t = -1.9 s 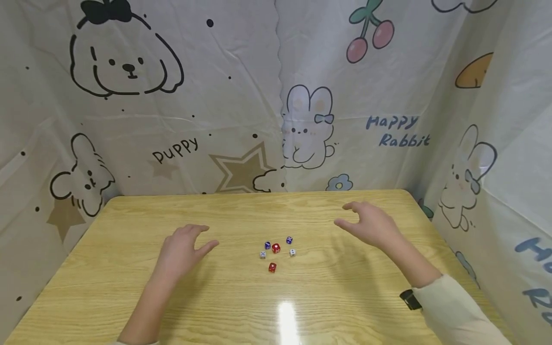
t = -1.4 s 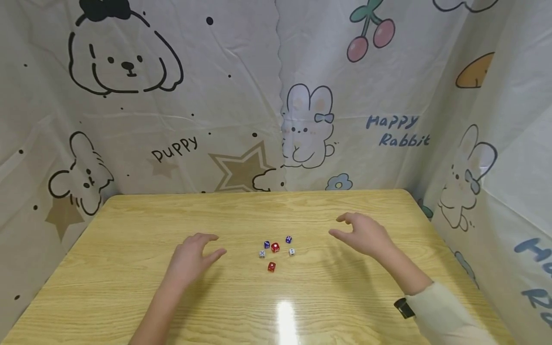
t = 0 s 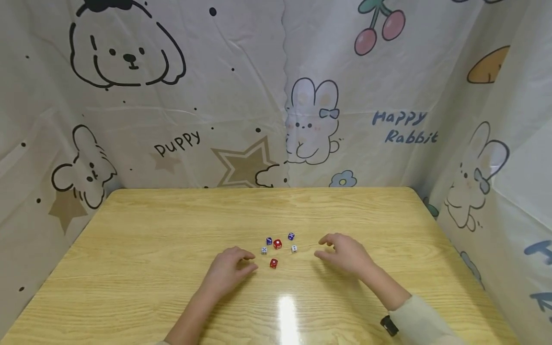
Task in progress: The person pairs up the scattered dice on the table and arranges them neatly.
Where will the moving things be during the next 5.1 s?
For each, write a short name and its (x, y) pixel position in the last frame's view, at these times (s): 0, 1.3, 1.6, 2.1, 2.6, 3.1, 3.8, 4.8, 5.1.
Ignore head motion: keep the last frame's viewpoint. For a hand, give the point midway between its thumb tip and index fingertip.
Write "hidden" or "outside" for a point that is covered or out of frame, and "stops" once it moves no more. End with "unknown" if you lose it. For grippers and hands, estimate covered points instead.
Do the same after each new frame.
red die: (273, 263) (274, 263) (274, 264) (275, 268) (275, 271) (272, 277) stops
left hand: (257, 261) (275, 261) (276, 262) (278, 266) (276, 269) (274, 275) stops
right hand: (316, 246) (309, 252) (309, 252) (309, 253) (310, 254) (308, 255) (307, 253) (295, 246) (291, 245)

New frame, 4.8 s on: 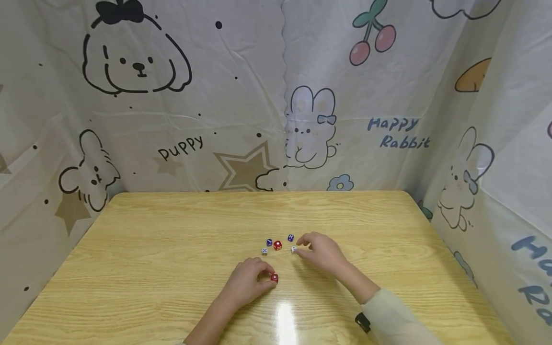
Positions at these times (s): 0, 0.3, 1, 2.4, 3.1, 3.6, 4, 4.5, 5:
red die: (278, 245) (278, 245) (278, 245) (278, 244) (280, 246) (284, 246) (289, 246) (295, 251) (298, 256)
right hand: (295, 246) (291, 245) (282, 242) (278, 243) (279, 246) (282, 246) (287, 247) (294, 250) (297, 257)

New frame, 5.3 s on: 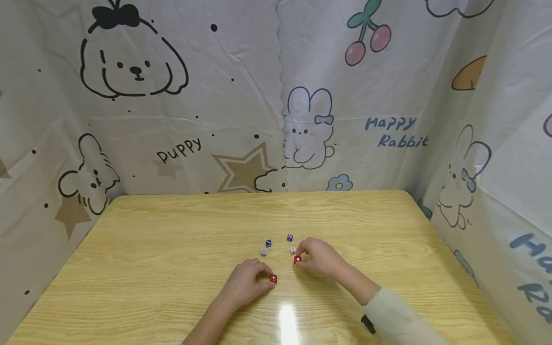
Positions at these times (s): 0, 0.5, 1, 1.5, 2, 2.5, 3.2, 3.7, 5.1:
red die: (298, 259) (294, 268) (290, 271) (285, 275) (283, 277) stops
left hand: (274, 278) (274, 278) (274, 278) (273, 278) (273, 278) (274, 278) (274, 277) (264, 268) (264, 250)
right hand: (295, 260) (293, 268) (289, 272) (284, 274) (282, 276) stops

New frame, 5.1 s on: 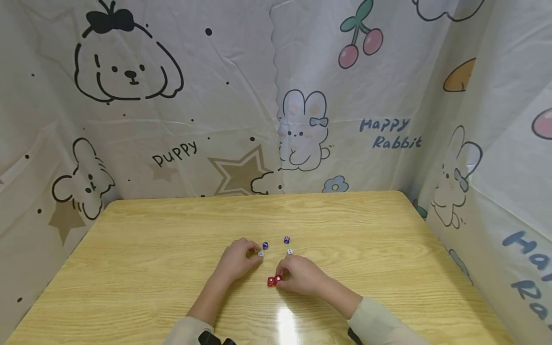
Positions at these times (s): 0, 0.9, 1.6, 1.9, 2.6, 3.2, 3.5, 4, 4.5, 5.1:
left hand: (261, 253) (262, 254) (263, 256) (264, 257) (266, 260) stops

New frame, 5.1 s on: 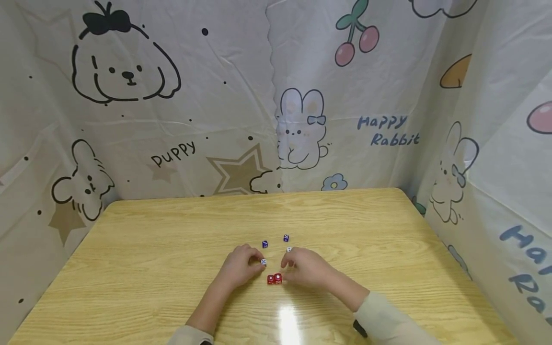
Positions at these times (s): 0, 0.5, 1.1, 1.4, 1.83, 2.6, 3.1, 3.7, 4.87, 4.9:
white die: (289, 249) (289, 249) (289, 249) (289, 249) (289, 249) (290, 250) (289, 251) (286, 253) (278, 258) (277, 258)
right hand: (282, 270) (288, 262) (293, 257) (294, 252) (293, 249) (289, 248) (289, 251) (285, 253) (276, 257) (276, 257)

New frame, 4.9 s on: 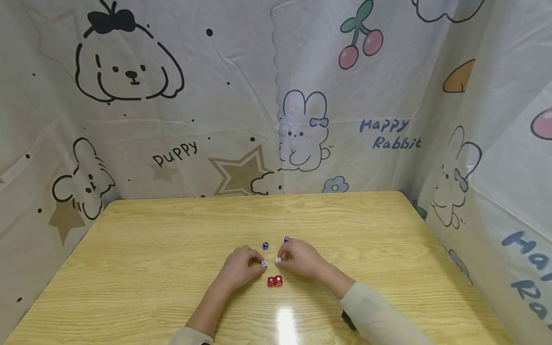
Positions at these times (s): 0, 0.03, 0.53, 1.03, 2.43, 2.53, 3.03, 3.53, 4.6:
left hand: (265, 263) (265, 263) (265, 263) (265, 264) (261, 254) (259, 250) (259, 245) stops

